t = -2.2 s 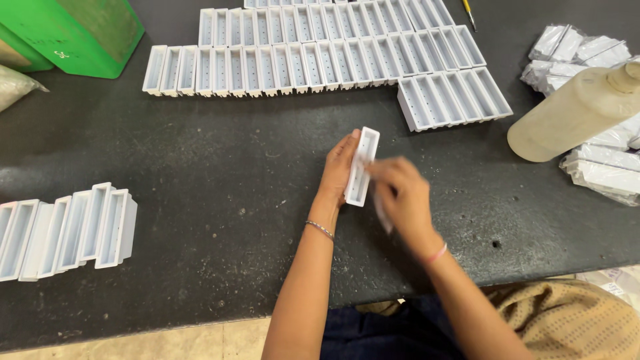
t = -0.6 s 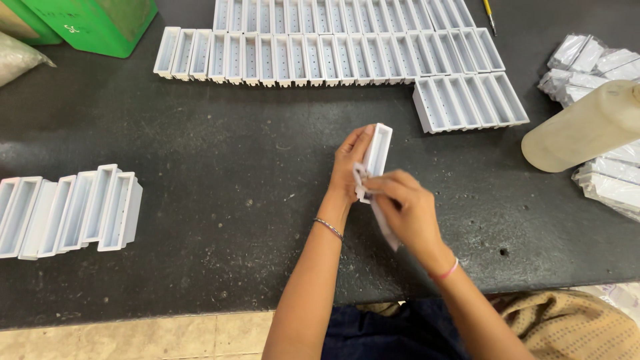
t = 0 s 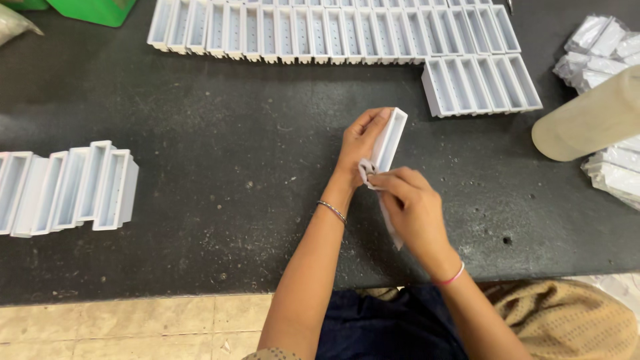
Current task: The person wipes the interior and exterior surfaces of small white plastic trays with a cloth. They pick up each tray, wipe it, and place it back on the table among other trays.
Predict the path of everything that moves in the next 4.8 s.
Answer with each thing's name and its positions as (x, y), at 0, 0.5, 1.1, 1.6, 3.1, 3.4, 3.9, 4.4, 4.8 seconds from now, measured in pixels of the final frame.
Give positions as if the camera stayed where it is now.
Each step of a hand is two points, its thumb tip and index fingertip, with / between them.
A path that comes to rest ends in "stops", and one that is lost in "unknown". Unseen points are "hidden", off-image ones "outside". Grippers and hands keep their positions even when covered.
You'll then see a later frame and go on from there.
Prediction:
white plastic tray: (387, 146) (373, 143) (373, 140) (372, 146) (366, 144) (367, 140) (365, 138) (369, 139) (363, 137)
pale grey cloth: (383, 205) (386, 215) (399, 193) (391, 148) (470, 158) (469, 161) stops
left hand: (383, 114)/(391, 114) (358, 110)/(370, 112) (363, 106)/(376, 111) (366, 110)/(379, 111) (360, 104)/(383, 108) (359, 106)/(380, 110) (354, 105)/(372, 109) (355, 105)/(370, 103) (342, 103)/(361, 98)
right hand: (385, 187)/(375, 178) (391, 195)/(385, 182) (409, 180)/(406, 165) (392, 132)/(390, 121) (481, 138)/(486, 131) (481, 142)/(486, 137) stops

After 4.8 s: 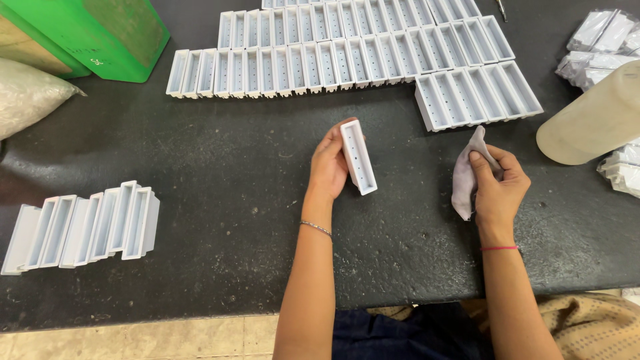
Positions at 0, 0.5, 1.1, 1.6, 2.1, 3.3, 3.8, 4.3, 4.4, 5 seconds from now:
white plastic tray: (358, 157) (345, 160) (346, 158) (346, 158) (352, 154) (414, 107) stops
pale grey cloth: (465, 174) (464, 175) (467, 175) (467, 176) (467, 175) (469, 175) (468, 174) (469, 175) (469, 174) (476, 164)
left hand: (334, 128)/(352, 121) (310, 123)/(332, 123) (290, 136)/(294, 136) (326, 138)/(319, 130) (359, 195)/(338, 134) (424, 135)/(408, 103) (423, 133)/(408, 111) (412, 151)/(396, 128) (409, 160)/(395, 136) (230, 205)/(197, 194)

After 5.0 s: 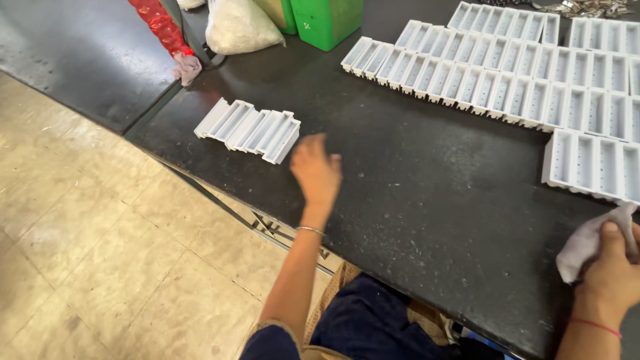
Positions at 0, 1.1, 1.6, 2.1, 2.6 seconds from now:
pale grey cloth: (590, 240) (557, 241) (537, 228) (516, 212) (527, 196)
white plastic tray: (282, 141) (465, 169) (500, 201) (497, 202) (493, 199)
left hand: (338, 159)/(323, 137) (459, 144)/(472, 152) (519, 171)/(519, 188) (522, 173)/(522, 189) (515, 169)/(518, 184)
right hand: (609, 228)/(616, 224) (576, 224)/(586, 220) (555, 215)/(563, 208) (524, 204)/(525, 190) (540, 182)/(542, 166)

